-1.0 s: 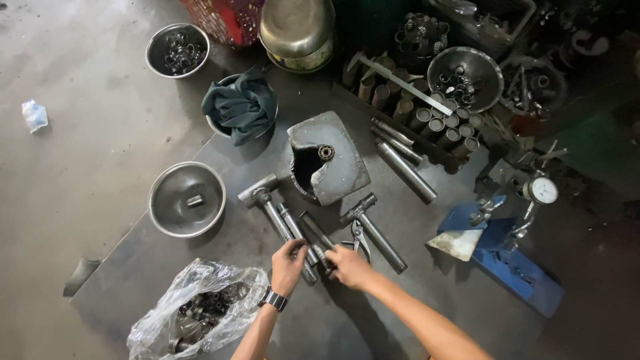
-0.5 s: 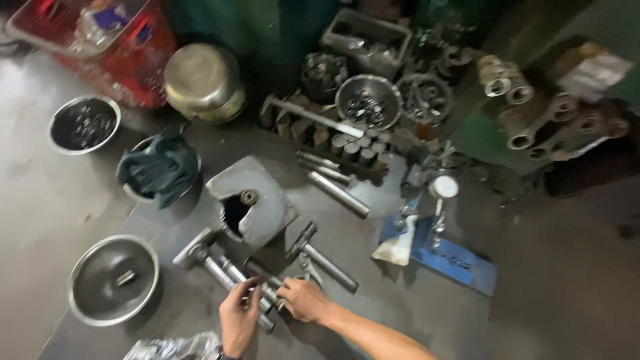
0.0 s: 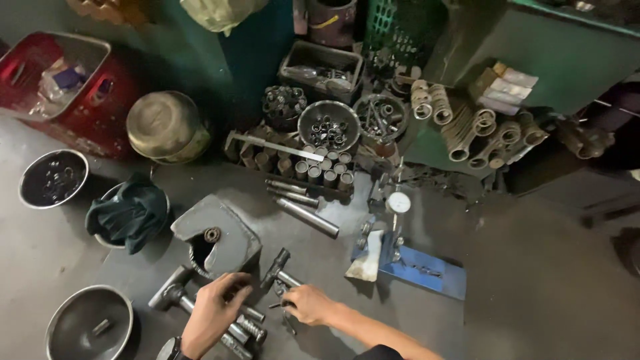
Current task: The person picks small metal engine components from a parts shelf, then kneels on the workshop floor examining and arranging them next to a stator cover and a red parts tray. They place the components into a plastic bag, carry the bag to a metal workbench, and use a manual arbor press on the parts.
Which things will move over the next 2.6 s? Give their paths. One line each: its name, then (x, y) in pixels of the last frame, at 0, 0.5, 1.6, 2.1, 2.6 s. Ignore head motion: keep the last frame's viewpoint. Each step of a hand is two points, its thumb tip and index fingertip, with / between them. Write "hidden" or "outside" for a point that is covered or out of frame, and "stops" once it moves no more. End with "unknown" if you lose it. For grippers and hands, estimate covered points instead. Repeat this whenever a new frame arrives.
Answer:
small dark-handled tool: (283, 304) (347, 230) outside hidden hidden
left hand: (248, 289)/(247, 277) (276, 282)/(274, 272) (273, 315)/(276, 299) (301, 330)/(296, 317) (292, 330)/(291, 328)
right hand: (287, 310)/(286, 303) (340, 238)/(335, 233) outside unknown

